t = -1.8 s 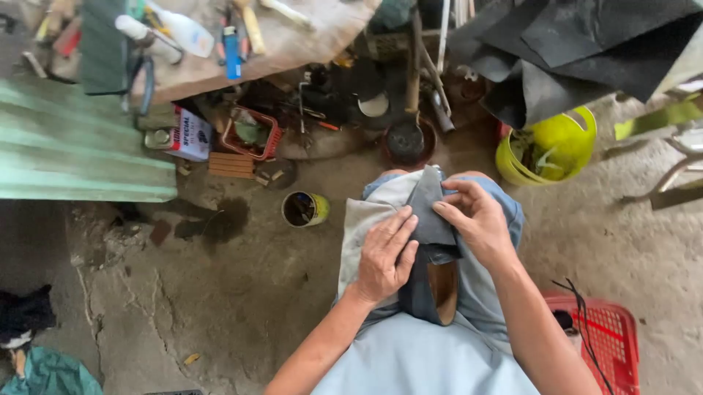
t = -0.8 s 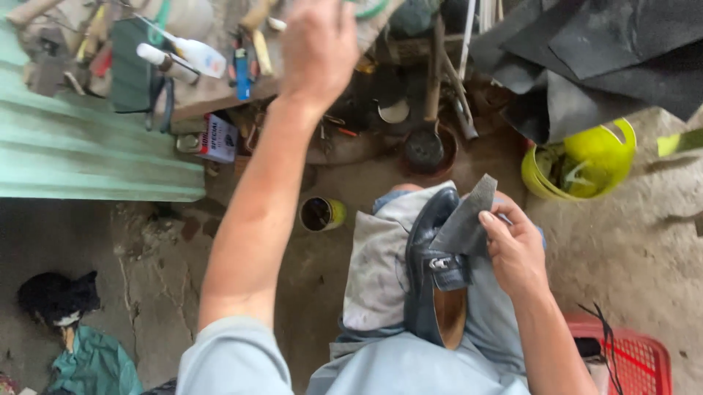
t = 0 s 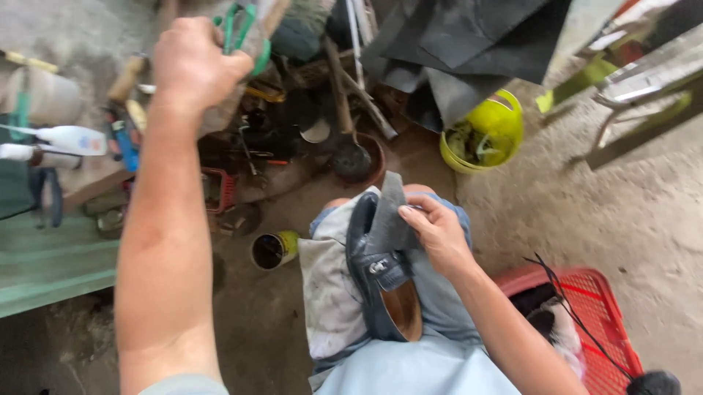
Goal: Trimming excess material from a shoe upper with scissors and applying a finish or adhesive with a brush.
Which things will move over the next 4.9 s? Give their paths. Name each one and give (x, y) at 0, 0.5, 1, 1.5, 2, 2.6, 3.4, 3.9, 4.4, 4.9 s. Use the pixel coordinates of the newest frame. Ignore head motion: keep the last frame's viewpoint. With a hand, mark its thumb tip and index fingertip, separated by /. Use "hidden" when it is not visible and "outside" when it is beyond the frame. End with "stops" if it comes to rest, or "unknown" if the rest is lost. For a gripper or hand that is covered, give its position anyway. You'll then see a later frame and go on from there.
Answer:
green-handled scissors: (242, 31) (252, 204) (347, 312) (362, 320) (363, 320) (364, 316) stops
dark triangular leather piece: (389, 219) (391, 224) (376, 278) (383, 292) (388, 286) (384, 293) (381, 298) (382, 306) stops
left hand: (243, 57)/(222, 59) (281, 216)/(284, 225) (347, 352)/(342, 306) (358, 359)/(351, 312) (356, 363)/(352, 310) (353, 358)/(353, 307) (357, 362)/(353, 307) (357, 354)/(354, 306) (358, 360)/(354, 305) (361, 353)/(358, 308)
right hand: (401, 209)/(396, 203) (405, 211)/(400, 203) (389, 270)/(385, 261) (396, 290)/(392, 280) (402, 288)/(398, 276) (398, 295)/(391, 284) (387, 304)/(384, 292) (386, 304)/(381, 295) (381, 309)/(377, 300) (382, 304)/(378, 292)

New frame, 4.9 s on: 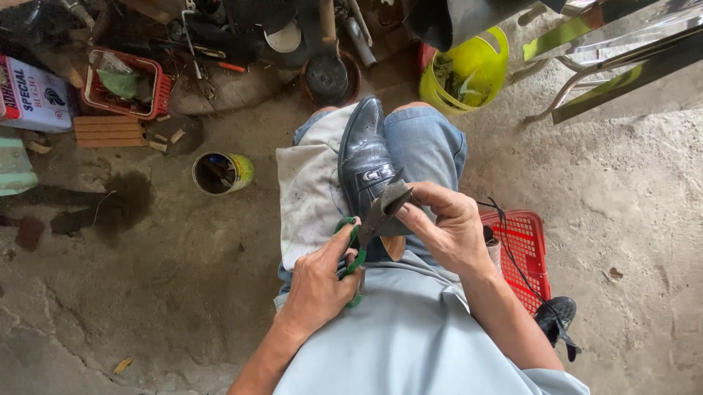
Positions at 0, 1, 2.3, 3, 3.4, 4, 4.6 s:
dark triangular leather piece: (393, 210) (388, 209) (382, 209) (378, 209) (375, 210) (375, 217) (369, 221)
right hand: (398, 207)/(393, 195) (395, 210)/(390, 215) (389, 212)/(383, 210) (389, 213)/(381, 211) (391, 209)/(385, 209) (388, 212)/(383, 213) (386, 215)/(381, 217)

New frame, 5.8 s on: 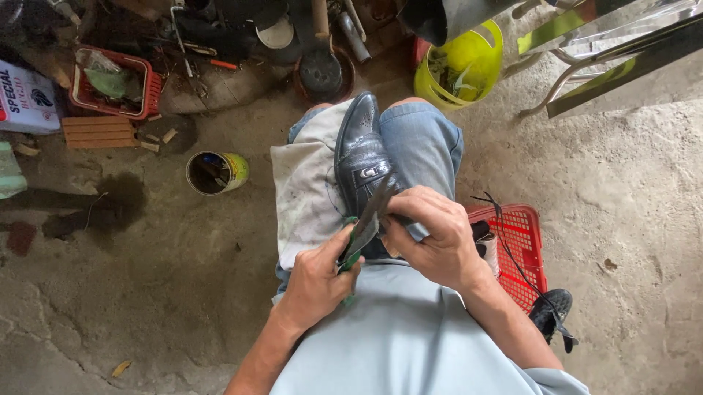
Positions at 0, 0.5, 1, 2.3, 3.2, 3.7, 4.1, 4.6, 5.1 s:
green-handled scissors: (362, 228) (270, 191) outside hidden hidden hidden hidden hidden hidden
dark triangular leather piece: (371, 225) (407, 221) (415, 210) (368, 168) (366, 165) (362, 167) (367, 162) (369, 159) (370, 156)
black leather loafer with buckle: (366, 171) (366, 171) (366, 171) (366, 171) (366, 171) (366, 171) (366, 171) (366, 171) (398, 186)
left hand: (359, 259)/(364, 222) (305, 238)/(308, 196) outside (344, 191)/(343, 184) (348, 193)/(345, 176) (346, 195)/(345, 182) (350, 196)/(356, 178) stops
right hand: (386, 216)/(376, 209) (413, 187)/(407, 175) (425, 185)/(418, 178) (363, 118)/(364, 114) (368, 156)/(371, 117) (369, 149)/(367, 117) (376, 146)/(370, 113) (406, 201)/(407, 177) (402, 203)/(379, 186)

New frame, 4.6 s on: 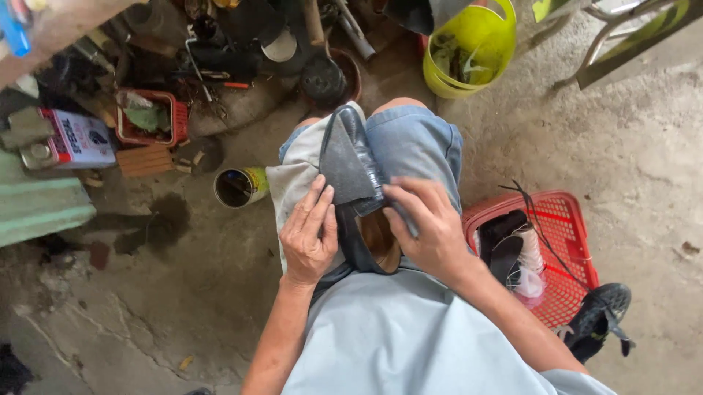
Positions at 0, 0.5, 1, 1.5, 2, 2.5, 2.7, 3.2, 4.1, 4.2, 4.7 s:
dark triangular leather piece: (346, 170) (347, 166) (352, 184) (350, 223) (353, 232) (357, 216) (361, 216) (348, 218) (351, 202) (356, 200) (326, 203)
black leather loafer with buckle: (360, 201) (366, 197) (362, 208) (375, 223) (375, 222) (374, 211) (376, 212) (368, 216) (371, 202) stops
left hand: (332, 205)/(335, 186) (334, 206)/(336, 187) (329, 237)/(330, 220) (343, 259)/(345, 246) (340, 245)/(331, 227) (347, 232)/(344, 204) (360, 230)/(354, 196) (348, 231)/(336, 200) (362, 235)/(354, 208) (368, 232)/(354, 205) (327, 216)/(325, 194)
right hand: (387, 209)/(384, 185) (379, 212)/(363, 195) (374, 187)/(365, 190) (367, 229)/(364, 221) (373, 239)/(364, 216) (375, 209)/(367, 206) (376, 210)/(371, 207) (368, 224)/(356, 212) (383, 202)/(366, 200) (391, 191)/(368, 195) (409, 177)/(373, 188)

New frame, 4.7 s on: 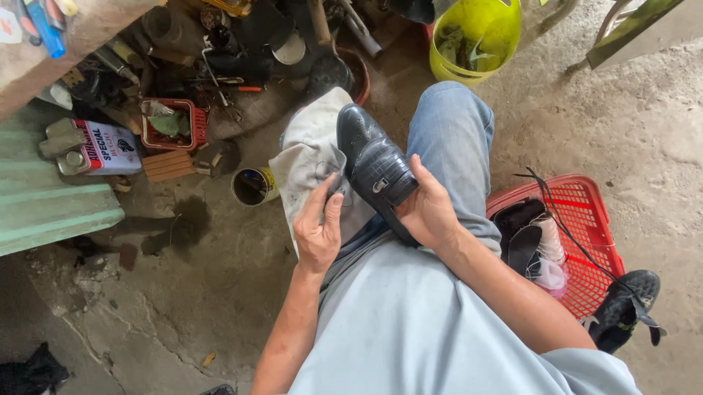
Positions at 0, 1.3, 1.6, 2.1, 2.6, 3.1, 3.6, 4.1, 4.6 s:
dark triangular leather piece: (336, 182) (361, 166) (359, 166) (359, 167) (359, 170) (359, 168) (350, 170) (329, 171) (433, 219)
black leather loafer with buckle: (379, 176) (376, 177) (373, 177) (374, 179) (377, 178) (375, 177) (370, 179) (359, 182) (359, 185)
left hand: (338, 195)/(335, 174) (365, 201)/(354, 186) (354, 199)/(352, 187) (351, 198)/(349, 187) (360, 202)/(354, 191) (354, 201)/(349, 181) (366, 200)/(342, 176) (338, 200)/(334, 197) (375, 220)/(375, 210)
right hand: (416, 151)/(381, 164) (390, 178)/(382, 181) (391, 171)/(379, 176) (396, 164)/(377, 168) (386, 169)/(380, 177) (386, 169)/(383, 180) (385, 167)/(367, 171) (400, 208)/(385, 192) (433, 225)/(427, 205)

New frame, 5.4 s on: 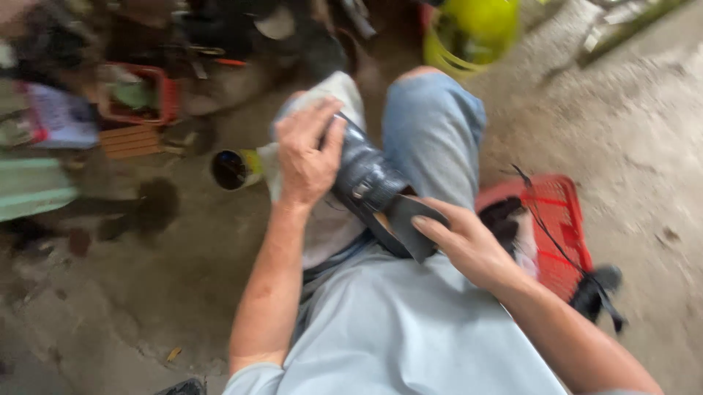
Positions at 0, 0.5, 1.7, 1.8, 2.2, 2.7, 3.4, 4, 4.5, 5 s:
green-handled scissors: hidden outside outside outside (305, 196) (345, 209) (354, 208) stops
dark triangular leather piece: (415, 227) (467, 149) (477, 114) (468, 111) (428, 111) (418, 135) (428, 138) (420, 149) (417, 155) (414, 157)
left hand: (345, 117)/(345, 104) (213, 69)/(211, 49) outside outside (307, 229)/(301, 185) (339, 248)/(335, 197) (333, 245)/(341, 201) (340, 249)/(344, 189) (343, 252)/(339, 189) (345, 255)/(341, 195)
right hand: (412, 212)/(395, 208) (473, 162)/(473, 157) (484, 119)/(478, 104) (475, 118)/(472, 99) (426, 122)/(426, 97) (400, 155)/(409, 135) (402, 165)/(411, 145) (384, 180)/(394, 160) (386, 185)/(397, 172) (386, 187)/(392, 174)

